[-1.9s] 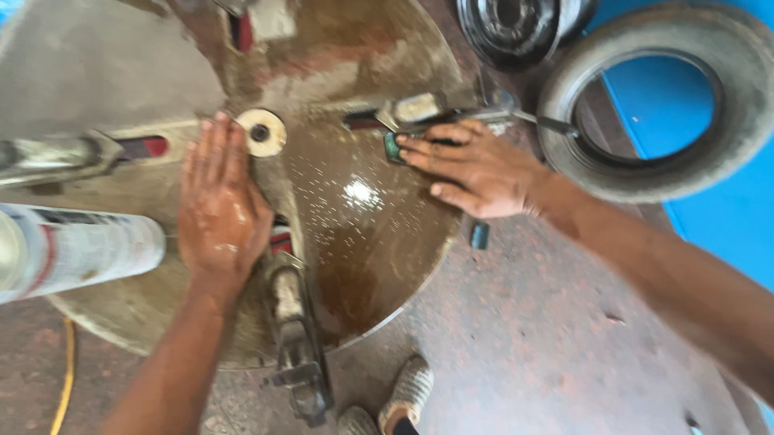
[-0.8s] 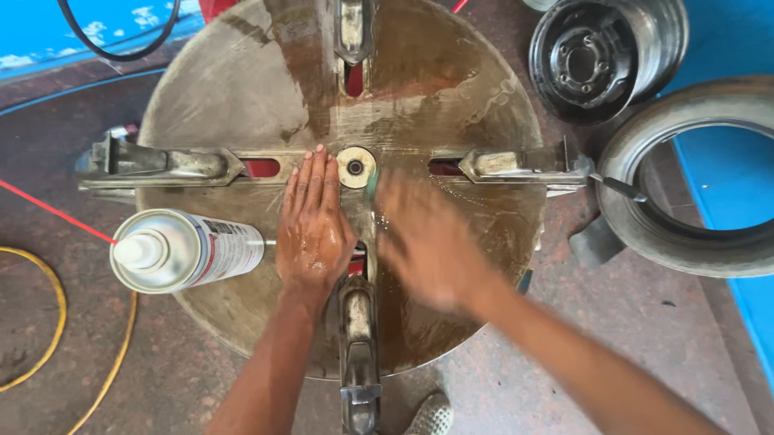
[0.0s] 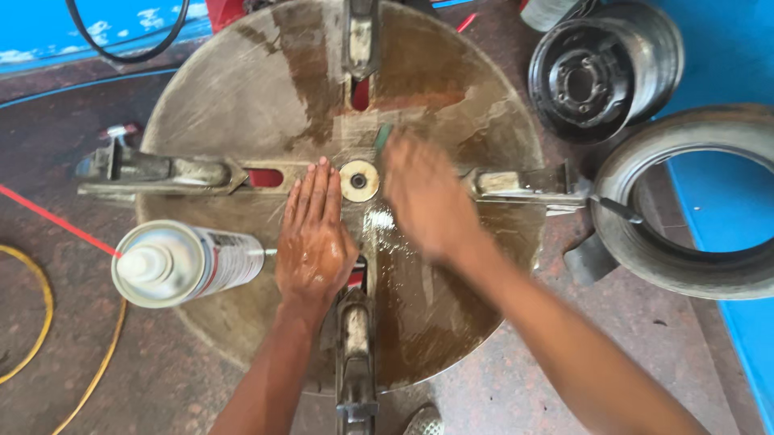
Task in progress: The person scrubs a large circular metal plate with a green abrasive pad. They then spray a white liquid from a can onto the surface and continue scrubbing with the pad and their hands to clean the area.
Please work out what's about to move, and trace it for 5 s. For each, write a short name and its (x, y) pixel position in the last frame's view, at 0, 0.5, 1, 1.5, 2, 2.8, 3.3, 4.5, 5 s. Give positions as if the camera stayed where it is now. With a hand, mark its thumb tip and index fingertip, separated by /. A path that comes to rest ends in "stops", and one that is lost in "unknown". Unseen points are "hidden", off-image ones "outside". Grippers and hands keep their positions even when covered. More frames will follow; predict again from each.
green-grey abrasive pad: (385, 140) (349, 199) (338, 139) (418, 62) (371, 132) (400, 9) (389, 65) (400, 76) (410, 89)
left hand: (335, 215)/(329, 164) (332, 214)/(305, 165) (326, 218)/(302, 157) (323, 216)/(306, 157) (327, 192)/(309, 144) (325, 201)/(315, 147) (326, 196)/(315, 144) (325, 192)/(317, 147) (323, 190)/(315, 147)
right hand: (387, 211)/(387, 163) (369, 213)/(367, 171) (355, 188)/(352, 147) (391, 129)/(410, 87) (371, 153)/(392, 111) (382, 79)/(402, 45) (386, 84)/(397, 43) (398, 93)/(388, 66) (396, 68)/(404, 69)

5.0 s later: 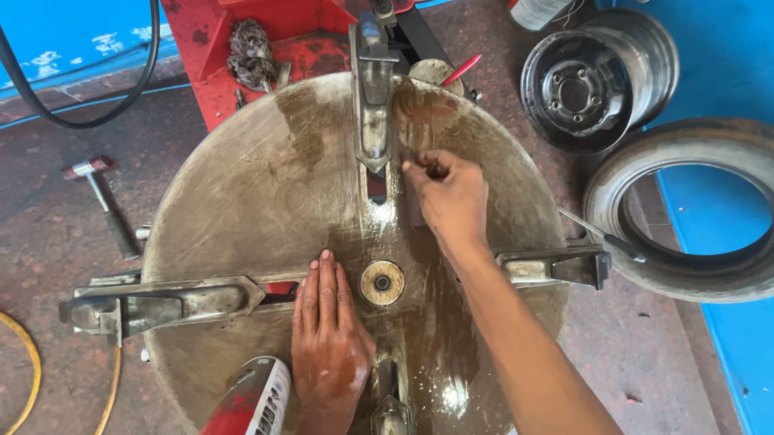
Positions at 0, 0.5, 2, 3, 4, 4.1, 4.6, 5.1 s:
green-grey abrasive pad: (423, 187) (425, 151) (528, 165) hidden hidden hidden (416, 184) (431, 255)
left hand: (345, 311)/(331, 265) (346, 313)/(335, 262) (343, 309)/(334, 266) (340, 303)/(330, 260) (341, 308)/(333, 262) (342, 308)/(332, 261) (392, 278)/(388, 232) (470, 297)/(448, 244)
right hand: (407, 169)/(415, 164) (407, 125)/(413, 124) (466, 179)/(504, 151) (458, 167)/(500, 141) (395, 148)/(425, 106) (385, 169)/(414, 123) (415, 230)/(425, 187) (510, 273)/(521, 232)

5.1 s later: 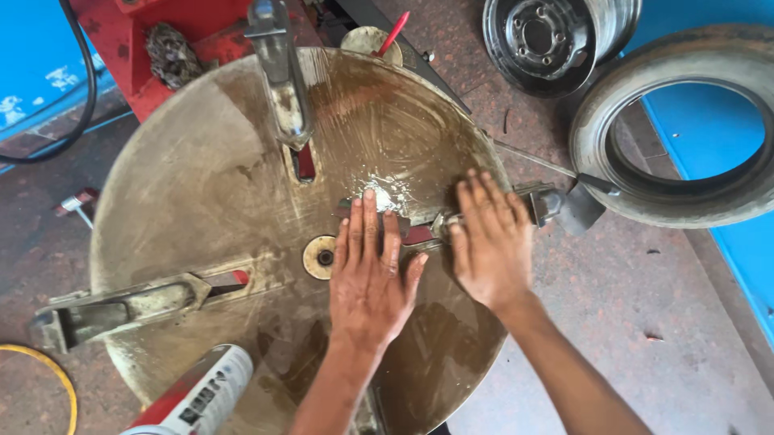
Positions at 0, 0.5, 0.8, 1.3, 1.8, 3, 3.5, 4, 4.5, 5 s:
green-grey abrasive pad: (375, 220) (377, 205) (398, 172) (417, 180) (420, 209) (432, 192) (427, 181) (416, 131) (429, 135) (399, 226)
left hand: (422, 254)/(391, 206) (426, 233)/(414, 191) (438, 220)/(424, 180) (464, 221)/(456, 177) (433, 238)/(440, 200) (464, 219)/(477, 187) (464, 214)/(477, 185) (444, 180)/(447, 141) (455, 177)/(464, 148) (424, 239)/(416, 197)
right hand: (459, 223)/(464, 179) (468, 234)/(465, 190) (468, 237)/(475, 187) (475, 255)/(492, 208) (480, 254)/(491, 210) (487, 260)/(511, 211) (482, 260)/(506, 210) (486, 264)/(508, 214) (481, 262)/(499, 212) (484, 261)/(496, 212)

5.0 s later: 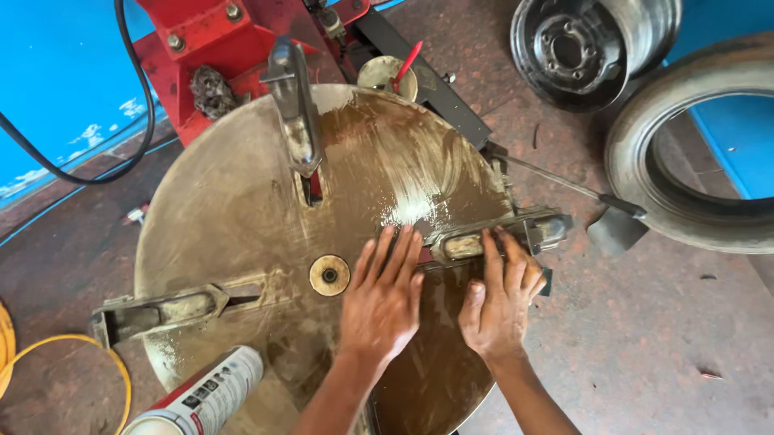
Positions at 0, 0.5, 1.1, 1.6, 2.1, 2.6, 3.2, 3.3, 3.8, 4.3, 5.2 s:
green-grey abrasive pad: (393, 242) (356, 215) (285, 203) (258, 201) (227, 174) (189, 261) (226, 179) (237, 252) (290, 262) (302, 253) (275, 221)
spray can with red straw: (200, 396) (200, 396) (200, 396) (200, 396) (200, 396) (200, 396) (200, 396) (200, 396) (200, 396) (200, 396) (307, 345)
left hand: (416, 255)/(410, 215) (344, 255)/(323, 214) (324, 310)/(293, 278) (322, 314)/(290, 282) (332, 322)/(300, 288) (335, 323)/(303, 288) (333, 327)/(298, 292) (333, 329)/(299, 294) (336, 326)/(305, 297) (376, 302)/(342, 280) (313, 319)/(262, 375)
right hand: (471, 278)/(487, 231) (376, 266)/(378, 225) (284, 229)/(284, 175) (249, 221)/(253, 160) (217, 217)/(208, 172) (202, 255)/(185, 230) (237, 238)/(209, 203) (253, 271)/(232, 225) (316, 295)/(282, 267) (321, 280)/(279, 263) (313, 241)/(271, 221)

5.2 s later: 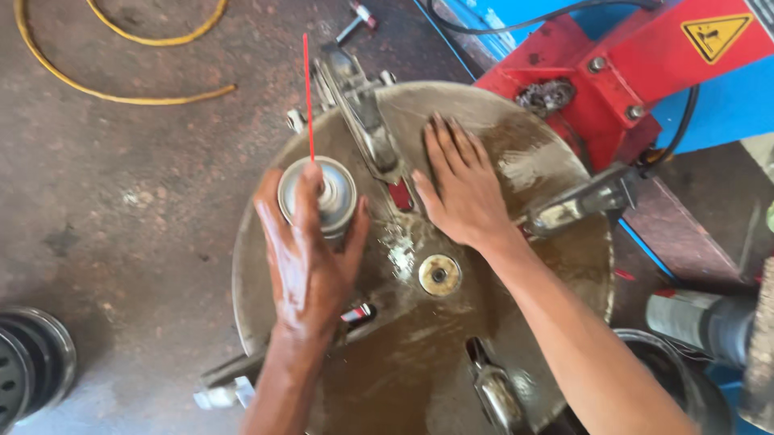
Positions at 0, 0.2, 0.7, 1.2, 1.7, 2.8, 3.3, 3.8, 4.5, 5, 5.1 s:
green-grey abrasive pad: (438, 139) (448, 170) (425, 127) (400, 82) (420, 110) hidden (467, 172) hidden hidden hidden hidden
spray can with red straw: (318, 201) (375, 257) (455, 330) (425, 333) (422, 299) (422, 319) (387, 357) (218, 228) (366, 276) (563, 253) (560, 248)
left hand: (368, 209)/(321, 174) (409, 273)/(371, 211) (478, 349)/(459, 274) (452, 353)/(430, 282) (453, 320)/(426, 245) (444, 345)/(449, 271) (390, 397)/(420, 332) (267, 244)/(168, 196) (387, 306)/(332, 262) (581, 294)/(617, 211) (569, 300)/(588, 195)
right hand: (423, 182)/(435, 134) (429, 209)/(437, 158) (429, 193)/(429, 145) (411, 134)/(401, 91) (419, 149)/(407, 108) (454, 210)/(474, 173) (444, 193)/(460, 160) (404, 259)/(421, 210) (321, 261)/(319, 206) (319, 245)/(320, 194) (301, 271)/(300, 217)

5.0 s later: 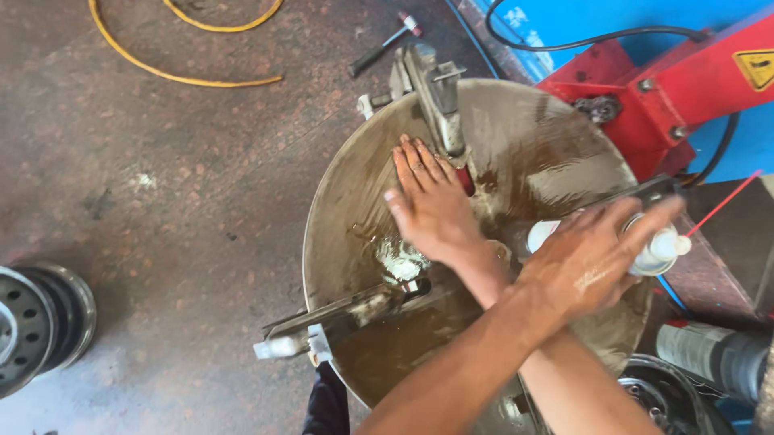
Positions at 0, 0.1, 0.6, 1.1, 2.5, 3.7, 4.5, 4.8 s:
spray can with red straw: (611, 243) (613, 236) (605, 225) stops
left hand: (626, 281)/(672, 200) (618, 284)/(649, 184) (302, 235)/(287, 219) (276, 222)/(282, 214) (226, 215)/(254, 192) (335, 159)/(314, 128) (335, 143)/(320, 109) (335, 145)/(320, 110)
right hand: (378, 218)/(382, 172) (359, 239)/(363, 189) (355, 209)/(348, 168) (329, 262)/(315, 240) (365, 247)/(346, 237) (358, 145)/(389, 95) (376, 114)/(406, 62) (374, 117)/(404, 66)

